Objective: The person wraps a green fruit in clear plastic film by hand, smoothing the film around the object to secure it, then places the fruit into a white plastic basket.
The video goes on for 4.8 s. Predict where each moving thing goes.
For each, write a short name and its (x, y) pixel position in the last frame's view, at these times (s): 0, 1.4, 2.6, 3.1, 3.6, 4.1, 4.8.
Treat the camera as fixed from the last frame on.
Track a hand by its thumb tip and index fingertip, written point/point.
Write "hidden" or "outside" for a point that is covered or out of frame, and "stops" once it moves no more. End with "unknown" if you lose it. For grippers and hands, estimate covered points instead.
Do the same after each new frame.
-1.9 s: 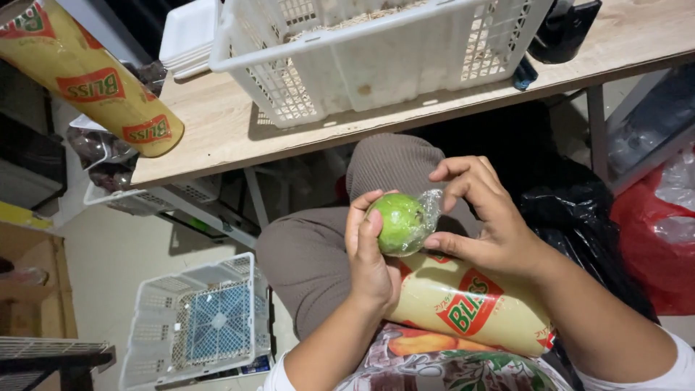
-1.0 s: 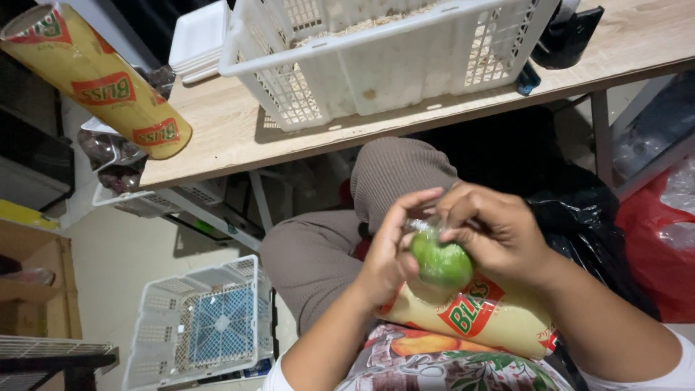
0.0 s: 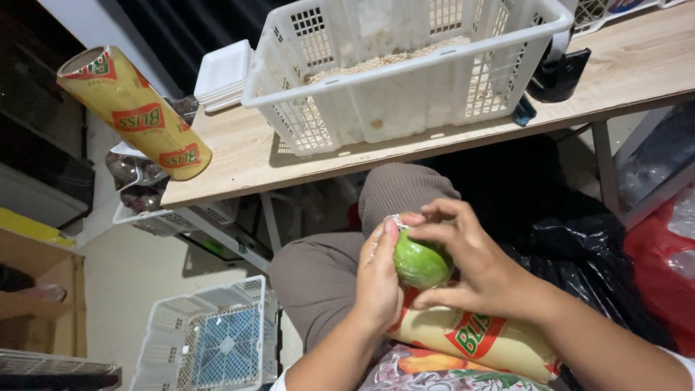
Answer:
green fruit in clear film: (420, 260) (451, 243) (445, 243) (459, 239) (457, 260) stops
left hand: (393, 222)/(417, 225) (432, 245)/(426, 244) (432, 240)/(425, 233) (430, 229)/(471, 236) (425, 247)/(464, 249) (435, 248)/(459, 244) (434, 250)/(457, 248)
right hand: (419, 307)/(413, 233) (464, 204)/(422, 244) (450, 205)/(430, 237) (508, 144)/(489, 149) (565, 42)/(582, 53) (588, 40)/(591, 41) (582, 63)/(587, 72)

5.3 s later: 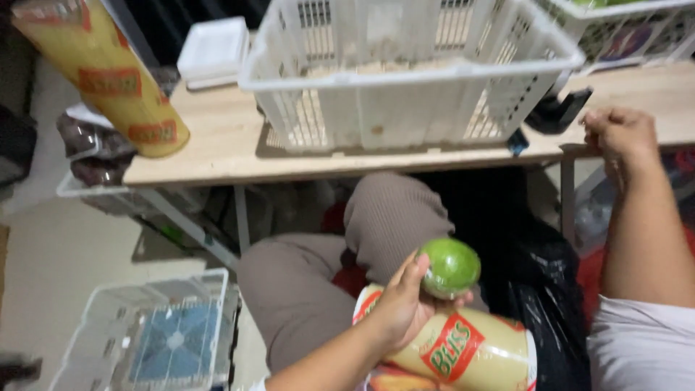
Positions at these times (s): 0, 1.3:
green fruit in clear film: (448, 268) (422, 242)
left hand: (427, 256)/(446, 256) (396, 243)/(406, 219)
right hand: (584, 114)/(588, 123) (442, 258)/(455, 243)

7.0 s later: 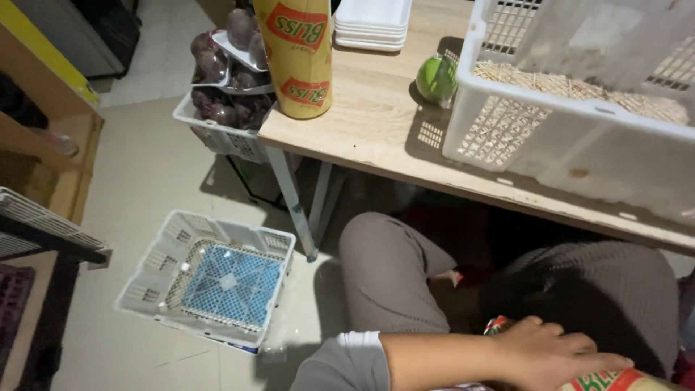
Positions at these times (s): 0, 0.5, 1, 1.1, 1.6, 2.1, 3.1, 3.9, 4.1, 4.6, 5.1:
yellow Bliss cling film roll: (592, 377) outside outside outside outside outside outside outside outside outside outside
left hand: outside/(631, 360) outside outside outside outside outside outside outside outside outside outside

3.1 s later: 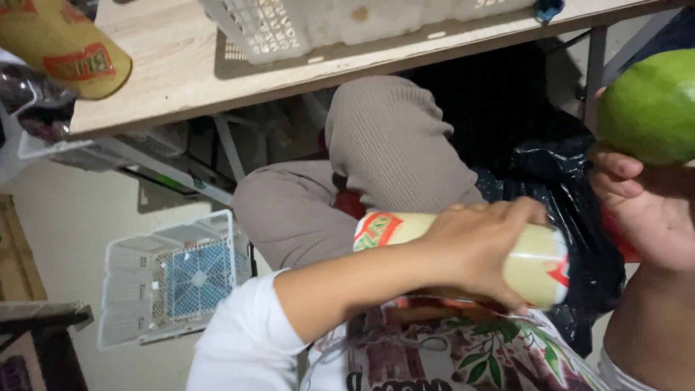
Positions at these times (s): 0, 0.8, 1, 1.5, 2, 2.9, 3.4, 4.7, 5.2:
green fruit: (655, 108) (661, 117) (667, 116) (679, 116) (666, 213) (608, 259) (455, 205) (460, 242) (469, 252)
yellow Bliss cling film roll: (462, 256) (446, 255) (447, 254) (449, 256) (448, 251) (446, 244) (454, 261) stops
left hand: (518, 315)/(532, 226) (523, 304)/(521, 238) (524, 300)/(519, 234) (529, 233)/(527, 234) (517, 211)/(528, 214) (451, 244)/(438, 240) (504, 245)/(525, 275) (494, 196)/(487, 196) (522, 218)/(506, 218)
right hand: (677, 128)/(639, 98) outside/(641, 104) outside/(639, 97) outside/(646, 94) outside/(621, 172) (629, 320)/(573, 208) (478, 253)/(430, 189) (536, 182)/(528, 190) (554, 195)/(543, 204)

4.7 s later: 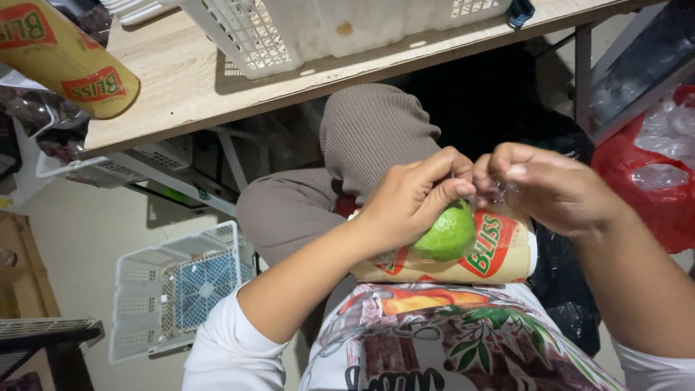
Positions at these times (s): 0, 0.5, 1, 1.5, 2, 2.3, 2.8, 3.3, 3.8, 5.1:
green fruit: (443, 230) (451, 239) (451, 242) (452, 247) (445, 243) (437, 240) (443, 235) (441, 234) (439, 233) (443, 209)
left hand: (470, 185)/(466, 187) (496, 203)/(484, 205) (494, 206)/(477, 207) (496, 209)/(487, 210) (475, 193)/(465, 201) (469, 199)/(451, 210) (468, 196)/(457, 205) (460, 184)/(463, 184) (404, 185)/(418, 163) (465, 246)/(453, 172)
right hand: (513, 173)/(507, 181) (528, 183)/(519, 192) (551, 152)/(556, 140) (513, 216)/(516, 215) (481, 196)/(529, 206) (475, 195)/(499, 204) (485, 197)/(488, 194) (414, 268)/(407, 253) (435, 272)/(415, 243) (478, 122)/(470, 127)

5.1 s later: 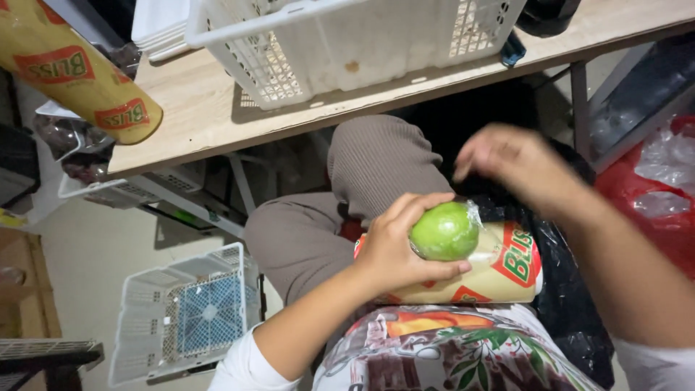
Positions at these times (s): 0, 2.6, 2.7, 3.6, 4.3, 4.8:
green fruit: (444, 231) (424, 206) (424, 203) (403, 198) (402, 211) (391, 202)
blue-handled knife: (511, 50) hidden hidden (546, 122) (555, 35) (520, 27)
left hand: (466, 267)/(453, 197) (451, 236)/(424, 172) (452, 240)/(426, 173) (404, 236)/(406, 158) (375, 193)/(403, 187) (395, 208)/(378, 173)

